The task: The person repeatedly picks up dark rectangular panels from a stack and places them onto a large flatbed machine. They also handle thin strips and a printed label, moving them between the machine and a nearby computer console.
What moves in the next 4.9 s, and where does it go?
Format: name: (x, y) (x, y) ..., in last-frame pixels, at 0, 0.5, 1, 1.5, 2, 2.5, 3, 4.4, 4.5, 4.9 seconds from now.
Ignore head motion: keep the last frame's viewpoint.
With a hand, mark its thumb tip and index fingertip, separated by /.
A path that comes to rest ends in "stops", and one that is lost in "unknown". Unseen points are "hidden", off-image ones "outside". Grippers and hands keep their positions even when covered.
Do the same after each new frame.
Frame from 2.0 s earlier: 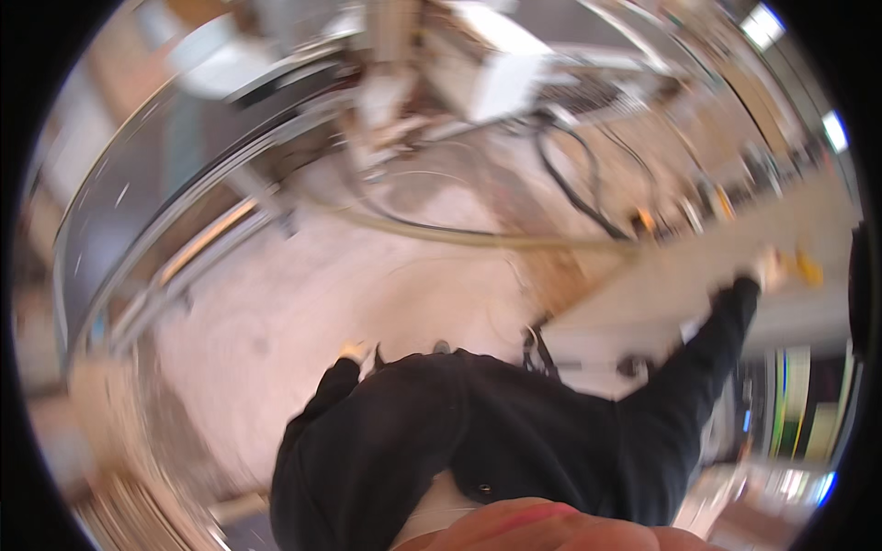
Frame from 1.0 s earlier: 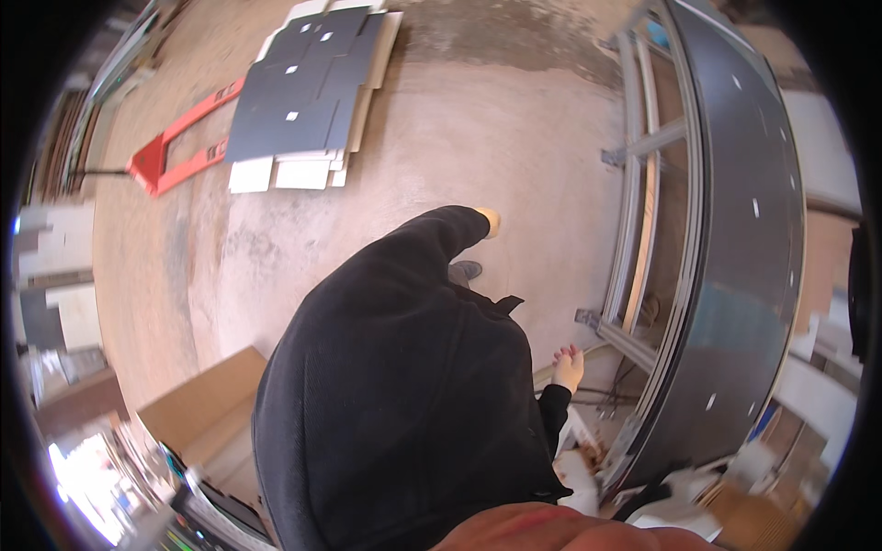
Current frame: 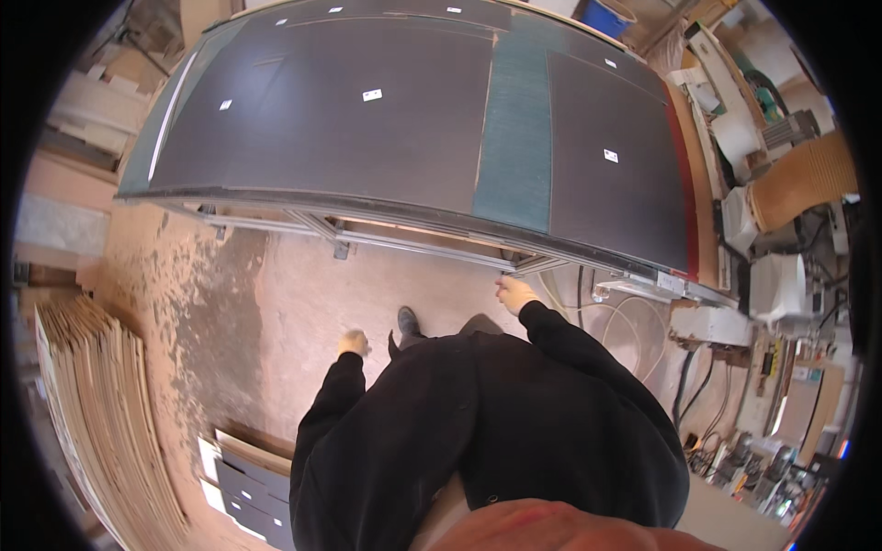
large dark grey panel: (372, 107) (372, 107) (362, 99) (362, 100) (385, 212) (322, 303) (262, 458) (309, 528) stops
left hand: (367, 336)/(367, 342) (339, 233)/(332, 225) (259, 174)/(245, 170) (253, 167)/(242, 175) (253, 291)/(254, 307) (252, 407)/(266, 413) (313, 532)/(327, 529) (327, 471)/(338, 467) (307, 468)/(316, 462) (353, 504)/(356, 504)
right hand: (502, 290)/(498, 283) (479, 235)/(484, 219) (473, 207)/(497, 197) (502, 197)/(520, 204) (533, 293)/(532, 298) (510, 303)/(513, 309) (316, 333)/(336, 316) (272, 487)/(273, 485) (282, 474)/(284, 471) (346, 378)/(353, 370)

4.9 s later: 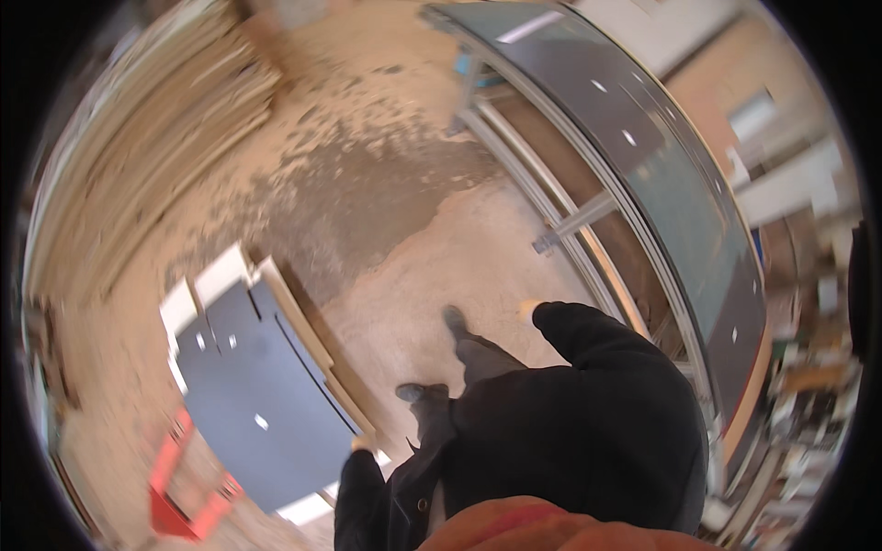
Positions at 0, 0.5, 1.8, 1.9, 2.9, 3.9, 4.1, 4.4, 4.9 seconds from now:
medium dark grey panel: (730, 335) (730, 335) (730, 335) (730, 335) (724, 326) (638, 329) (614, 337) (547, 352) (346, 443)
left hand: (379, 437)/(376, 439) (404, 257)/(421, 265) (671, 272)/(668, 275) (673, 281)/(669, 283) (686, 305)/(679, 309) (567, 350)/(550, 360) (532, 385)/(518, 391) (455, 453)/(449, 453) (395, 533)/(405, 530)
right hand: (515, 317)/(521, 316) (572, 313)/(565, 313) (707, 375)/(705, 379) (707, 382)/(704, 388) (696, 410)/(691, 409) (664, 411)/(654, 415) (656, 399)/(648, 404) (629, 377)/(626, 381) (414, 324)/(431, 312)

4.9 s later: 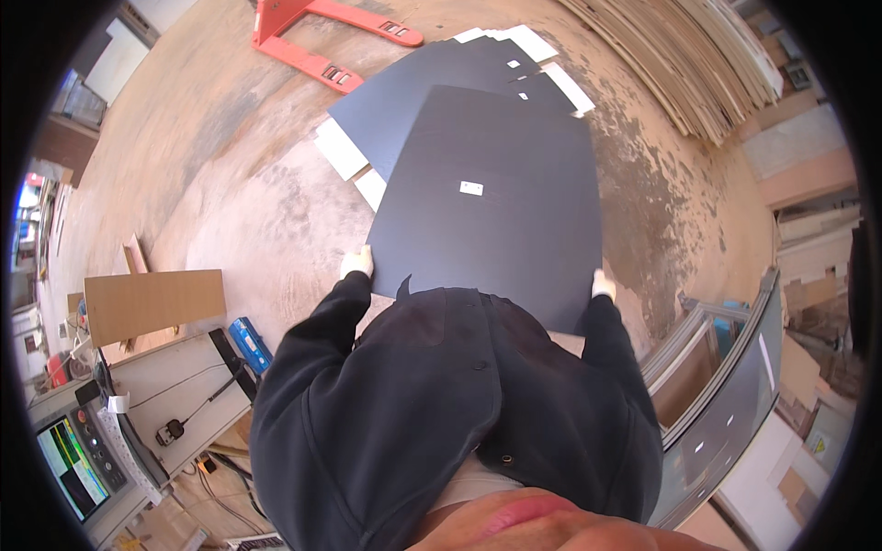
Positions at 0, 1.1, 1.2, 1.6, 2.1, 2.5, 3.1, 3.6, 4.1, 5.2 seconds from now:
medium dark grey panel: (482, 200) (433, 136) (437, 127) stops
narrow dark grey panel: (699, 448) (699, 448) (699, 448) (699, 448) (699, 448) (699, 448) (704, 446) (701, 451) (681, 479) (580, 70)
left hand: (368, 244)/(363, 257) (439, 225)/(421, 238) (453, 220)/(441, 229) (488, 210)/(483, 217) (579, 231)/(576, 228) (643, 279)/(637, 271) (695, 420)/(700, 416) (695, 422)/(686, 418) (689, 442)/(684, 442) (666, 284)/(665, 291)
right hand: (596, 267)/(597, 282) (528, 125)/(533, 125) (521, 158)/(520, 161) (586, 243)/(583, 246) (616, 335)/(613, 335) (680, 393)/(679, 394) (675, 430)/(666, 441) (681, 444)/(670, 443) (675, 439)/(667, 433) (596, 87)/(603, 92)

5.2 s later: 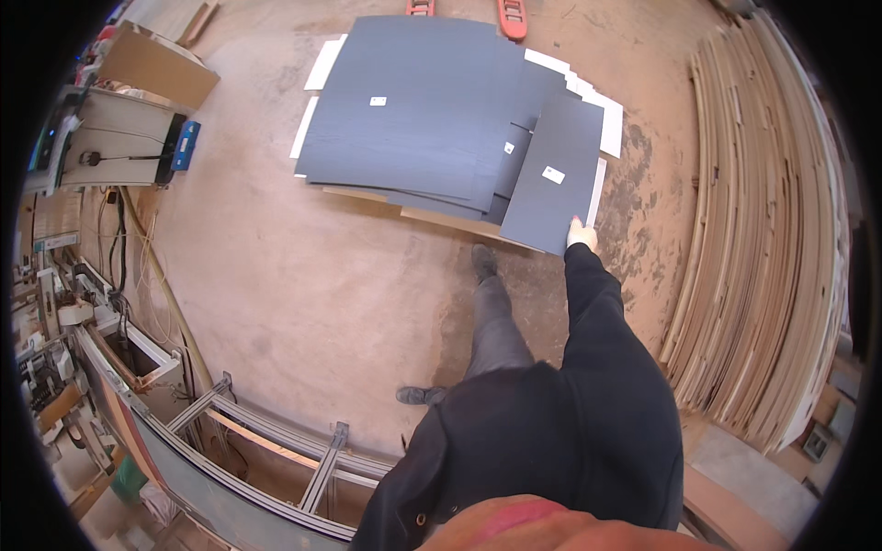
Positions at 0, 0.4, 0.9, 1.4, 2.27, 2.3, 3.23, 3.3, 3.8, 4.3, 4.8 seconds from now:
narrow dark grey panel: (554, 172) (540, 136) (533, 164) stops
wide dark grey panel: outside outside outside outside outside outside outside outside (375, 550) (339, 506) (268, 281)
left hand: (400, 437)/(402, 440) (427, 426)/(426, 431) (443, 457)/(443, 457) (438, 444)/(441, 441) outside outside outside outside (477, 548)/(480, 535) (424, 522)/(442, 509) (244, 394)/(257, 407)
right hand: (574, 215)/(581, 229) (551, 205)/(560, 213) (473, 279)/(478, 278) (413, 303)/(413, 292) (313, 517)/(314, 518) (322, 521)/(321, 522) (343, 543)/(334, 533) (340, 546)/(332, 536) (313, 518)/(310, 503) (283, 449)/(285, 430) (368, 256)/(391, 251)

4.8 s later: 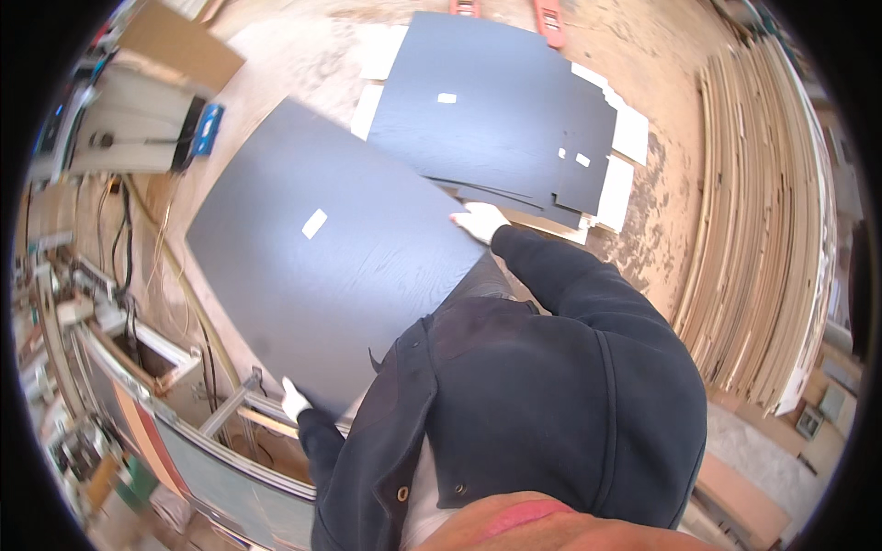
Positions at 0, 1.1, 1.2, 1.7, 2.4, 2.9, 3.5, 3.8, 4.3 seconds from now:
wide dark grey panel: (328, 245) (467, 107) (467, 107) (467, 107) hidden hidden hidden hidden hidden
left hand: (287, 375)/(298, 390) (365, 196)/(342, 194) (366, 226)/(348, 226) (382, 434)/(388, 433) (384, 446)/(393, 441) (376, 531)/(387, 535) (344, 533)/(348, 537) (343, 533)/(347, 537) (338, 548)/(336, 542)
right hand: (451, 217)/(467, 216) (515, 210)/(525, 205) (498, 214)/(505, 208) (379, 265)/(381, 262) (284, 377)/(286, 371) (282, 476)/(287, 476) (320, 549)/outside (322, 549)/outside (297, 531)/(288, 531)

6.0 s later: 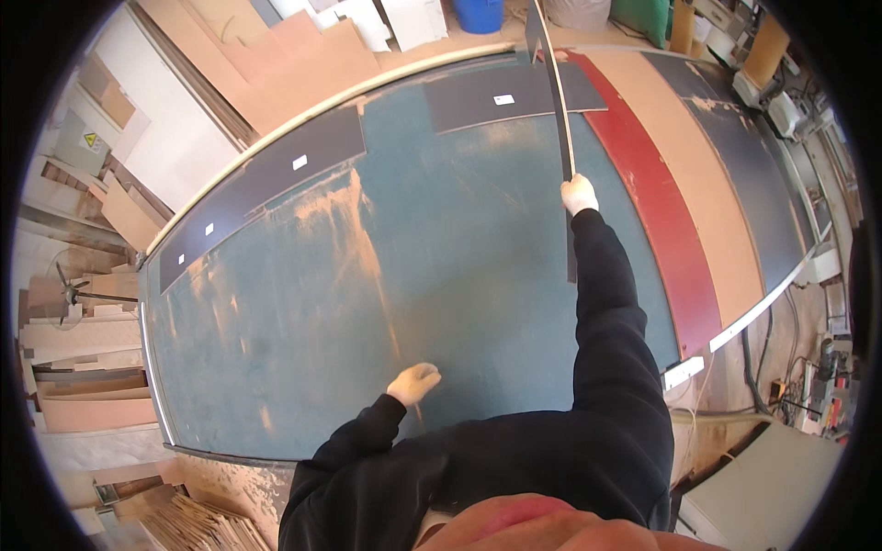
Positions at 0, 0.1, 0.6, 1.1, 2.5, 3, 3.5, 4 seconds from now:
L-shaped dark offcut strip: (560, 110) (561, 120) (588, 221) (505, 171) (181, 285) (200, 226) (171, 244) (183, 220)
small dark grey panel: (504, 99) (504, 99) (495, 270) (486, 281) (430, 326) stops
oblong dark grey panel: (299, 161) (299, 161) (299, 161) (299, 161) (193, 308) (203, 379) stops
oblong dark grey panel: (209, 229) (209, 229) (209, 229) (209, 229) (209, 229) (209, 229) (182, 284) (194, 302)
left hand: (438, 377)/(434, 373) (437, 376)/(434, 371) (509, 256)/(508, 223) (451, 222)/(428, 196) (269, 230)/(263, 221) (224, 204)/(218, 199) (202, 218)/(195, 215) (188, 217)/(183, 211)
right hand: (566, 178)/(569, 182) (570, 201)/(574, 203) (577, 390)/(575, 380) (550, 355)/(540, 346) (386, 224)/(381, 184) (293, 186)/(290, 175) (231, 135)/(234, 134) (239, 171)/(238, 163)

